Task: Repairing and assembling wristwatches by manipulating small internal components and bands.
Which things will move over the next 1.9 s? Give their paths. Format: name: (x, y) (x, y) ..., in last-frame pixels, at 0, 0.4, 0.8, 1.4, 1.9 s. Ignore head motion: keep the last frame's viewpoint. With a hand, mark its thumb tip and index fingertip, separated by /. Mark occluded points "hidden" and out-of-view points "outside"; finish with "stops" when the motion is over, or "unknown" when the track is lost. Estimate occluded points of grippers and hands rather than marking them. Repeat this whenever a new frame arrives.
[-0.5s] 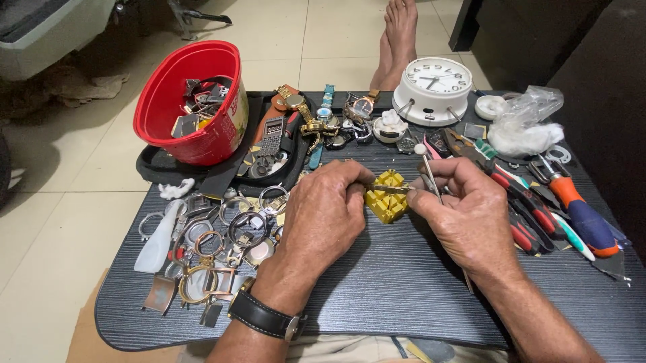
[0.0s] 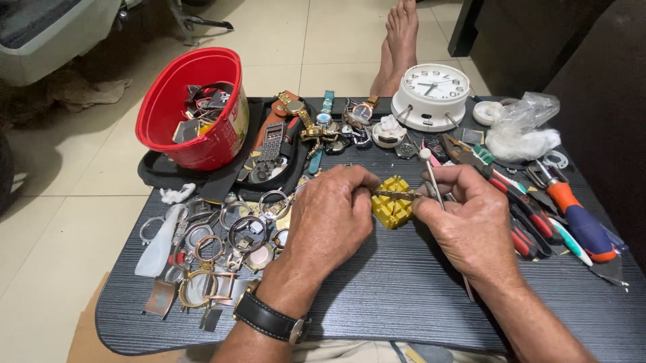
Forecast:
small watchmaker's hammer: (443, 208) (446, 207) (451, 207) (452, 211) (465, 210)
left hand: (360, 195)/(372, 188) (364, 196)/(373, 188) (366, 196)/(375, 190) (368, 196)/(379, 190) (377, 191)/(387, 186)
right hand: (423, 209)/(426, 180) (433, 209)/(430, 176) (428, 199)/(433, 183) (427, 204)/(435, 190) (437, 200)/(442, 186)

